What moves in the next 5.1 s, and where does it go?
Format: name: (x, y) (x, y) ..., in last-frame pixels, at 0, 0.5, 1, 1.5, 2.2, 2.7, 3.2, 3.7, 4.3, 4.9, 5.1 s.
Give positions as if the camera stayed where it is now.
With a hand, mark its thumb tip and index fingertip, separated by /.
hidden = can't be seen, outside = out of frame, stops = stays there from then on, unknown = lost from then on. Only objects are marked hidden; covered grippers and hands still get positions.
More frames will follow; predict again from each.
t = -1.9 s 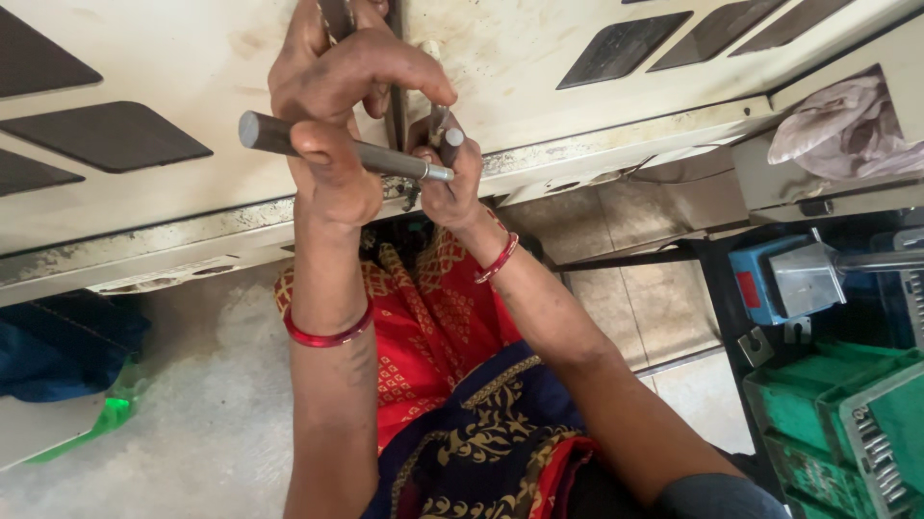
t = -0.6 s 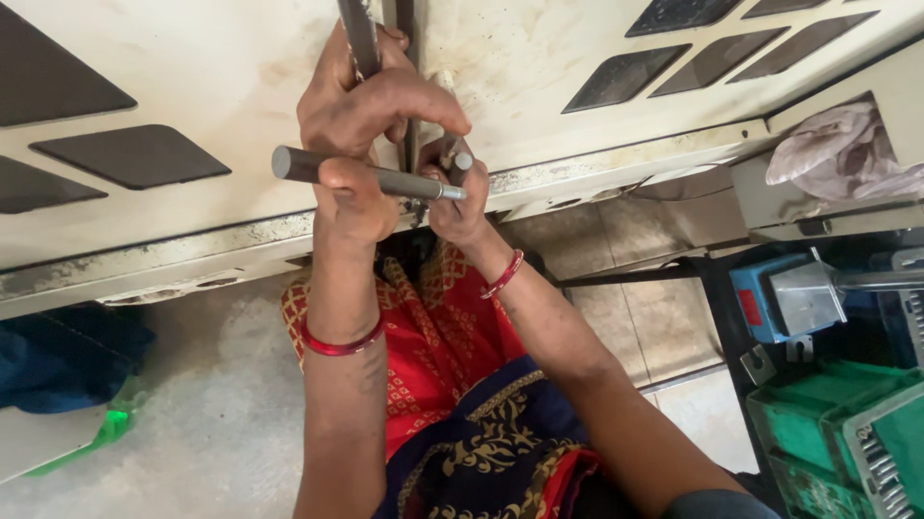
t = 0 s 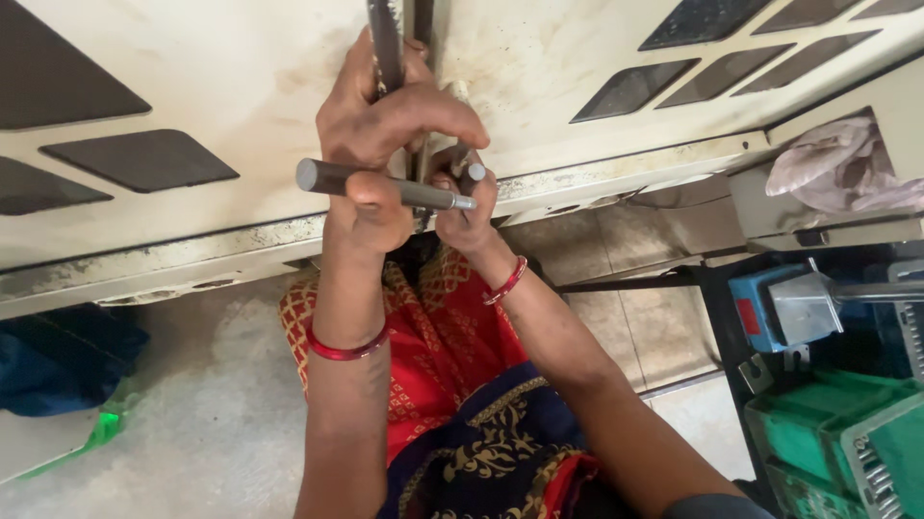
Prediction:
left hand: (334, 212)/(473, 124) (340, 208)/(470, 127) (335, 206)/(466, 127) (335, 206)/(464, 125) (333, 205)/(465, 122) (335, 202)/(465, 123) (336, 198)/(463, 120) (340, 201)/(464, 117) (343, 195)/(466, 120) (338, 198)/(460, 120) (334, 193)/(456, 119)

